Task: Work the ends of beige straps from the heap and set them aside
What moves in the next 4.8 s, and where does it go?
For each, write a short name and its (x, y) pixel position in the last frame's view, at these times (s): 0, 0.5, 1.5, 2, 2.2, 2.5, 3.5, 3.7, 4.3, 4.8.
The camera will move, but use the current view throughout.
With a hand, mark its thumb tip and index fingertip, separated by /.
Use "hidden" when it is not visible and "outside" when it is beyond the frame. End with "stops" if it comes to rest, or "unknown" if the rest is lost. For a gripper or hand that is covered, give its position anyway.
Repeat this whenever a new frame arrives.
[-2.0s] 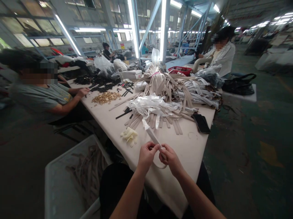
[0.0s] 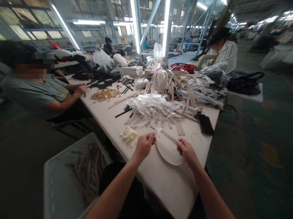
beige strap: (176, 165) (172, 166) (174, 172) stops
clear plastic sleeve: (158, 128) (147, 125) (152, 122) (146, 126) (146, 125) (146, 127) (149, 128) (152, 125) (149, 127) (143, 124)
left hand: (153, 134)/(154, 138) (159, 134)/(162, 136) (169, 141)/(172, 140) (155, 132)/(159, 133) (159, 135)/(163, 137) (153, 134)/(160, 137) (176, 152)/(173, 165) (177, 157)/(173, 168) (157, 131)/(157, 132) (147, 123)/(149, 123)
right hand: (177, 142)/(177, 145) (170, 146)/(170, 154) (169, 145)/(168, 150) (171, 150)/(170, 155) (170, 149)/(169, 154) (170, 150)/(170, 155) (177, 144)/(170, 146) (174, 143)/(170, 150) (169, 149)/(169, 153) (170, 152)/(171, 157)

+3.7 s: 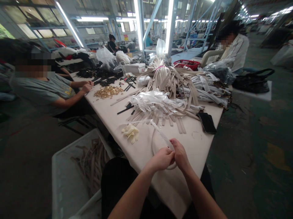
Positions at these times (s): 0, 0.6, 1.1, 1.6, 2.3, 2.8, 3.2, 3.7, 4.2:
beige strap: (171, 168) (171, 169) (172, 169) (174, 168) (174, 168) (174, 167) (173, 167) (166, 166) (174, 161)
clear plastic sleeve: (152, 122) (149, 124) (144, 121) (141, 121) (141, 124) (146, 126) (149, 125) (141, 127) (141, 124)
left hand: (176, 153)/(172, 164) (157, 128)/(157, 129) (148, 120)/(150, 120) (138, 112)/(139, 113) (126, 108)/(129, 109) (125, 107)/(125, 106) (146, 125)/(147, 131) (155, 135)/(157, 137) (153, 131)/(155, 132)
right hand: (173, 140)/(169, 146) (168, 146)/(168, 150) (169, 148)/(170, 153) (172, 147)/(171, 152) (171, 148)/(172, 153) (174, 148)/(177, 154) (172, 145)/(174, 151) (167, 151)/(165, 160) (168, 148)/(167, 154)

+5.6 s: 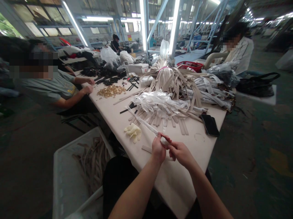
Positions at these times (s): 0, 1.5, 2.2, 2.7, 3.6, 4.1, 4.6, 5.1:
beige strap: (171, 149) (167, 145) (162, 141) (156, 135) (155, 136) (161, 144) (164, 142) (164, 142)
clear plastic sleeve: (144, 123) (143, 123) (143, 124) (144, 125) (158, 137) (164, 144) (167, 142) (167, 142)
left hand: (160, 133)/(162, 136) (159, 133)/(162, 136) (161, 134)/(165, 138) (163, 137)/(168, 141) (127, 122)/(129, 122) (129, 137)/(130, 138) (166, 140)/(164, 144) (166, 132)/(162, 128)
right hand: (168, 146)/(168, 153) (170, 147)/(169, 153) (168, 147)/(169, 155) (170, 145)/(167, 148) (205, 156)/(206, 161) (209, 147)/(210, 149) (180, 126)/(182, 128) (182, 129)/(185, 126)

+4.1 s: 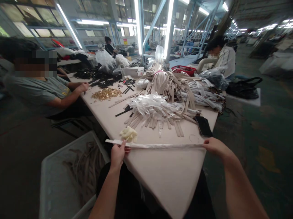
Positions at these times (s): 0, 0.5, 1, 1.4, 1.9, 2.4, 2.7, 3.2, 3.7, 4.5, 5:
beige strap: hidden (172, 121) (175, 121) (173, 119) (172, 135) (171, 157) (173, 161) (174, 167) stops
left hand: (125, 140)/(126, 142) (162, 142)/(160, 146) (162, 134)/(158, 130) (158, 132)/(158, 131) (156, 131)/(157, 131) (159, 131)/(158, 130) (160, 134)/(162, 134) (157, 137)/(159, 134) (159, 137)/(159, 136) (161, 138)/(161, 139) (162, 138)/(159, 132)
right hand: (203, 147)/(204, 149) (175, 128)/(178, 129) (177, 130)/(180, 127) (177, 131)/(175, 125) unknown

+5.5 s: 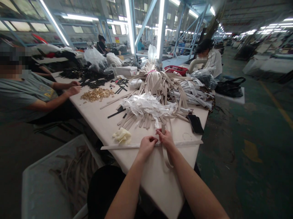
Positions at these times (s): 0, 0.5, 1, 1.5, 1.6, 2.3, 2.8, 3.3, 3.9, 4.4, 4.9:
beige strap: (170, 167) (170, 171) (170, 174) (168, 173) (169, 173) (169, 173) (169, 175) stops
clear plastic sleeve: (157, 123) (153, 125) (153, 126) (152, 125) (152, 125) (153, 125) (152, 126) (152, 126) (152, 126) (154, 126) (155, 127)
left hand: (158, 140)/(158, 142) (155, 136)/(154, 141) (154, 137)/(154, 138) (152, 136)/(151, 138) (152, 136)/(152, 138) (155, 138)/(156, 139) (150, 135)/(151, 136) (150, 134)/(152, 135) (149, 134)/(151, 133) (150, 134)/(152, 133) (153, 136)/(153, 136)
right hand: (157, 130)/(157, 132) (155, 137)/(156, 140) (155, 136)/(156, 142) (152, 139)/(154, 143) (153, 139)/(155, 144) (154, 137)/(156, 143) (160, 134)/(156, 139) (156, 139)/(153, 144) (154, 139)/(151, 144) stops

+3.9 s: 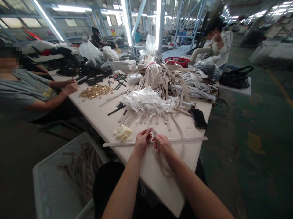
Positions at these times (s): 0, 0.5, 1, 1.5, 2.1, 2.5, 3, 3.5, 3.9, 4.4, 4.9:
beige strap: (172, 173) (172, 173) (172, 173) (175, 168) (178, 167) (178, 170) (176, 170) (172, 166) (172, 167) (171, 165) (164, 162)
clear plastic sleeve: (153, 122) (155, 122) (156, 123) (152, 119) (146, 121) (144, 120) (140, 119) (134, 125) (134, 128) (142, 130) (123, 129)
left hand: (150, 131)/(152, 130) (151, 131)/(153, 129) (154, 132)/(154, 132) (154, 139)/(154, 141) (148, 143)/(150, 143) (147, 136)/(151, 141) (147, 143)/(152, 147) (150, 148)/(157, 148) (150, 148)/(156, 145) (159, 154)/(160, 149) (142, 140)/(146, 143)
right hand: (156, 136)/(153, 141) (155, 136)/(152, 140) (155, 135)/(153, 141) (155, 142)/(154, 148) (154, 149)/(153, 155) (155, 154)/(153, 160) (154, 156)/(153, 163) (155, 155)/(154, 162) (159, 156)/(158, 164) (159, 151)/(159, 154) (156, 155)/(155, 163)

